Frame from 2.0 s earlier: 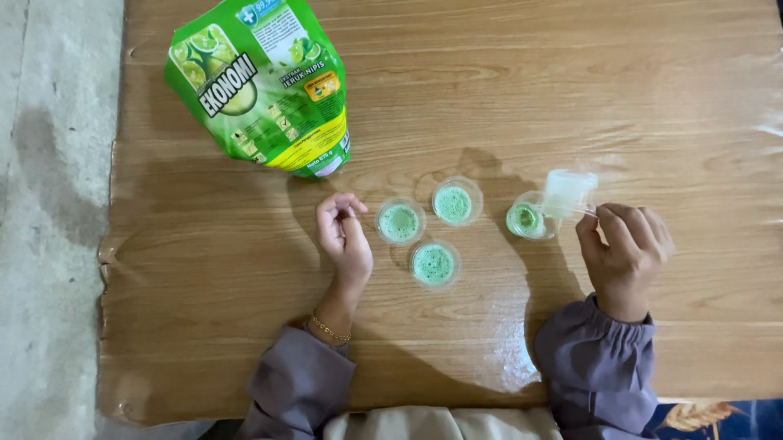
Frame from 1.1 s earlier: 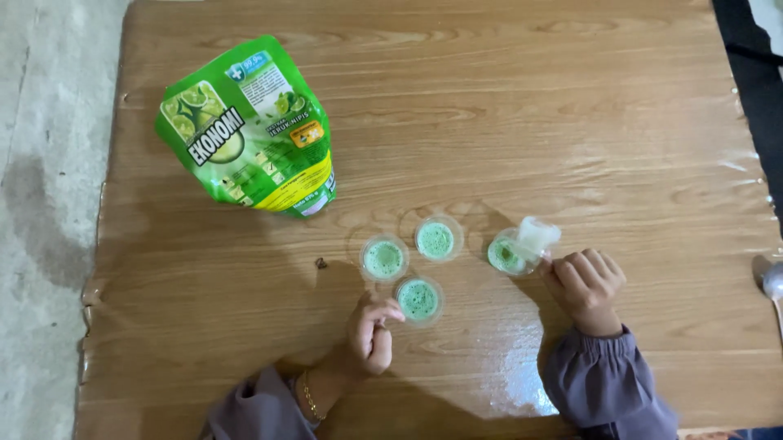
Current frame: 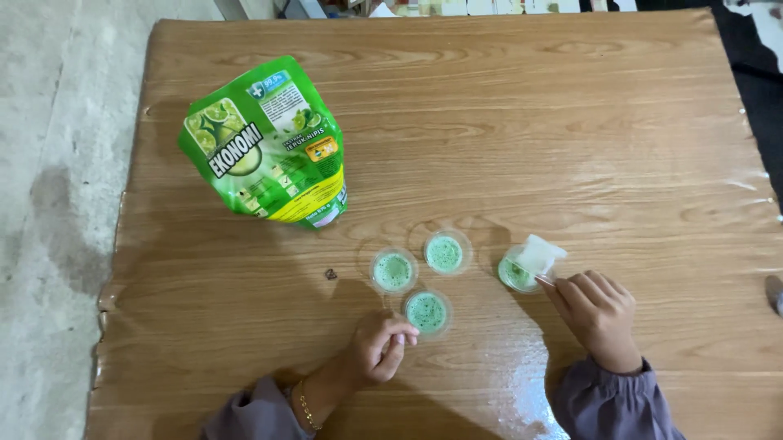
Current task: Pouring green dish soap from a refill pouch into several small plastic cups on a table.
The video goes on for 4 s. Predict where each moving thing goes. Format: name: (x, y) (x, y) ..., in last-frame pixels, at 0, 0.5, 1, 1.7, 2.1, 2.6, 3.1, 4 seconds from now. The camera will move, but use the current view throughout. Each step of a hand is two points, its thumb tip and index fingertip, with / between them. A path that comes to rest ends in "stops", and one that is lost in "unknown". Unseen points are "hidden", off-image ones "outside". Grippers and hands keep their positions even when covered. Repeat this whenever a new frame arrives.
small clear plastic cup: (537, 259) (538, 261) (544, 259) (549, 251) (544, 253) (530, 251) (551, 237) (561, 238)
right hand: (545, 281)/(562, 293) (546, 286)/(560, 293) (552, 285)/(568, 294) (565, 275)/(578, 275) (562, 277)/(573, 277) (549, 275)/(558, 275) (562, 269)/(574, 272) (580, 255)/(577, 265)

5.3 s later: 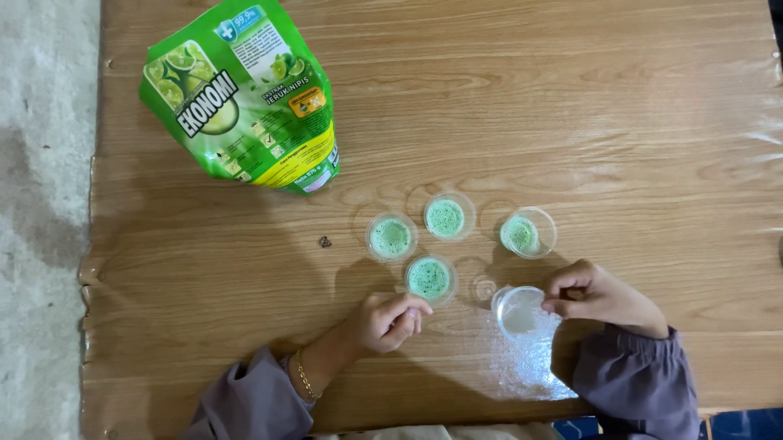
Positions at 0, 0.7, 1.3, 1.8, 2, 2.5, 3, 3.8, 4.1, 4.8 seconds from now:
small clear plastic cup: (524, 313) (490, 294) (483, 282) stops
left hand: (414, 308)/(426, 311) (413, 313)/(427, 314) (408, 360)/(430, 364) (413, 304)/(426, 303) (415, 306)/(429, 298) (431, 307)/(436, 298) (426, 304)/(430, 305) (416, 287)/(391, 302) (421, 293)/(401, 302) (415, 291)/(401, 297)
right hand: (547, 310)/(554, 313) (524, 301)/(519, 305) (523, 296)/(512, 294) (536, 292)/(525, 291) (552, 283)/(548, 279) (554, 274)/(542, 233) (549, 275)/(536, 236) (552, 292)/(556, 293) (554, 338)/(522, 305) (509, 319)/(497, 303)

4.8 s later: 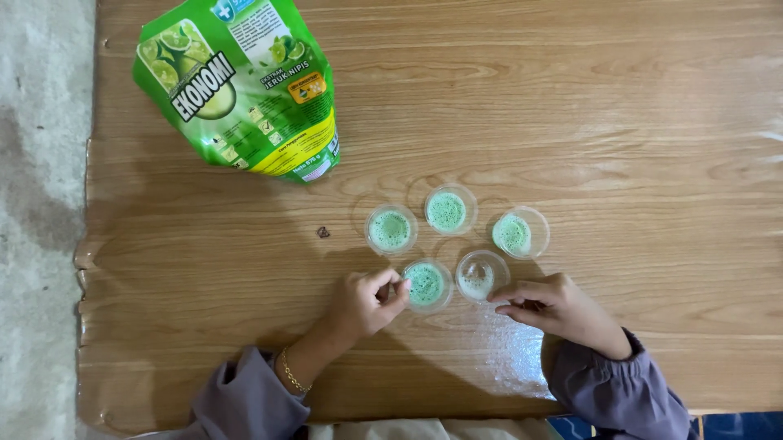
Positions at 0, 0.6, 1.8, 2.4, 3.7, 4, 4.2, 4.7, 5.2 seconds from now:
small clear plastic cup: (426, 285) (429, 297) (374, 240) (382, 212) (380, 206) (379, 205) (379, 206) (392, 208) (435, 200)
left hand: (410, 285)/(396, 291) (412, 292)/(398, 299) (349, 242)/(335, 255) (361, 212)/(342, 227) (366, 212)/(349, 232) (366, 212)/(348, 233) (366, 213)/(349, 232) (372, 211)/(354, 226) (409, 199)/(395, 211)
right hand: (505, 315)/(493, 299) (504, 318)/(498, 307) (520, 323)/(507, 300) (646, 219)/(633, 232) (617, 220)/(613, 220) stops

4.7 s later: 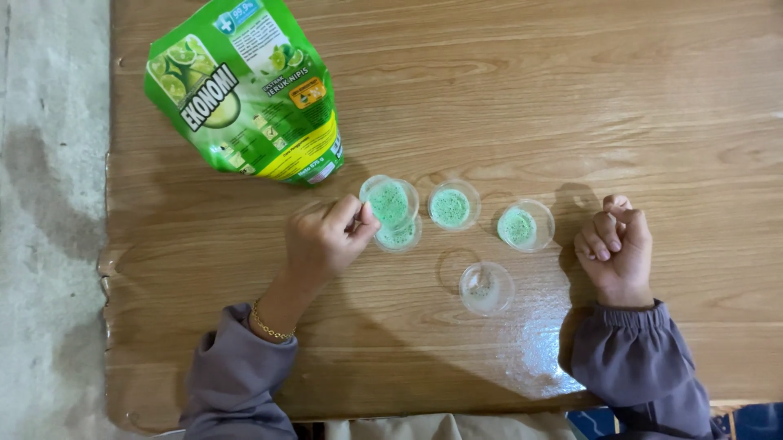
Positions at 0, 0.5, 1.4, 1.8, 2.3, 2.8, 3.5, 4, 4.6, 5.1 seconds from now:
small clear plastic cup: (388, 203) (426, 193) (444, 175) (444, 173) (454, 171) (523, 188) (523, 187) (529, 191) (497, 231) (492, 260)
left hand: (371, 208)/(354, 222) (406, 194)/(393, 206) (427, 175)/(415, 192) (431, 176)/(420, 191) (438, 171)/(425, 182) (504, 183)/(488, 194) (515, 192)/(502, 199) (514, 190)/(503, 199) (483, 234)/(463, 245) (477, 268)/(453, 275)

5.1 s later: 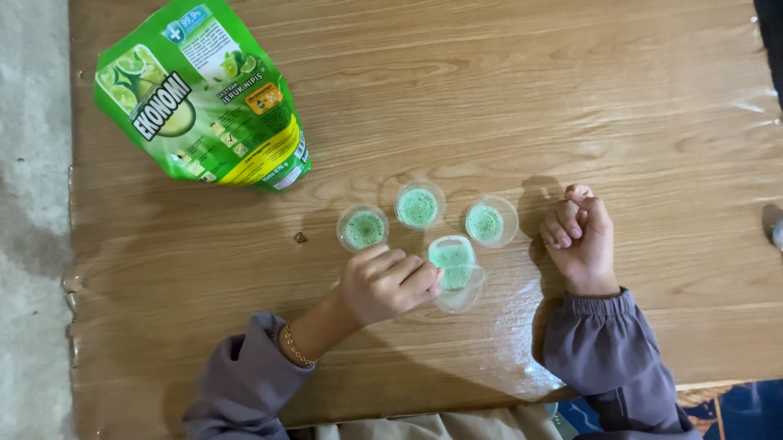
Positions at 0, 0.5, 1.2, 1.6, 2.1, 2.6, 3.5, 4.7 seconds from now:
small clear plastic cup: (454, 263) (455, 264) (457, 265) (459, 270) (458, 271) (458, 274) (469, 300) (465, 278)
left hand: (440, 272)/(416, 280) (441, 274)/(422, 281) (441, 270)/(423, 283) (444, 277)/(424, 284) (443, 276)/(417, 288) (443, 279)/(421, 289) (449, 298)/(421, 304) (442, 288)/(429, 293)

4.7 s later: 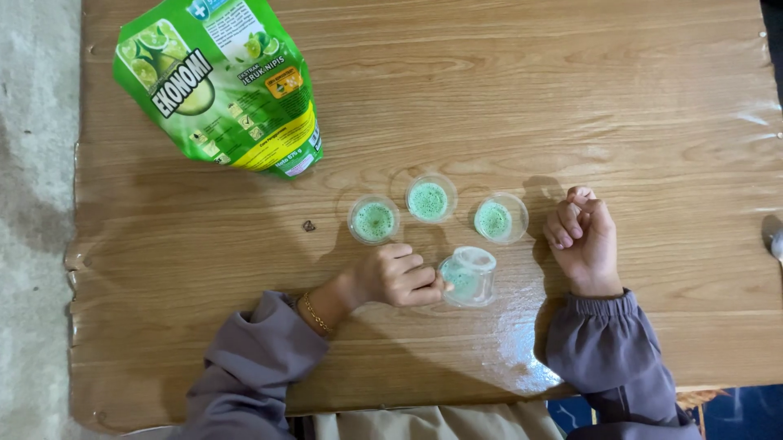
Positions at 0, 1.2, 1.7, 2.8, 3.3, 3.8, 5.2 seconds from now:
small clear plastic cup: (470, 274) (429, 270) (411, 272) (401, 259) (401, 255) (404, 256) (409, 271)
left hand: (446, 283)/(433, 287) (411, 288)/(393, 294) (394, 286)/(377, 292) (382, 279)/(366, 283) (387, 292)/(392, 275) (387, 290)/(396, 274) (394, 304)/(406, 289)
right hand: (580, 195)/(575, 200) (580, 191)/(575, 195) (579, 189)/(574, 195) (588, 192)/(581, 196) (543, 247)/(535, 226) (446, 281)/(448, 227) (457, 261)/(462, 252)

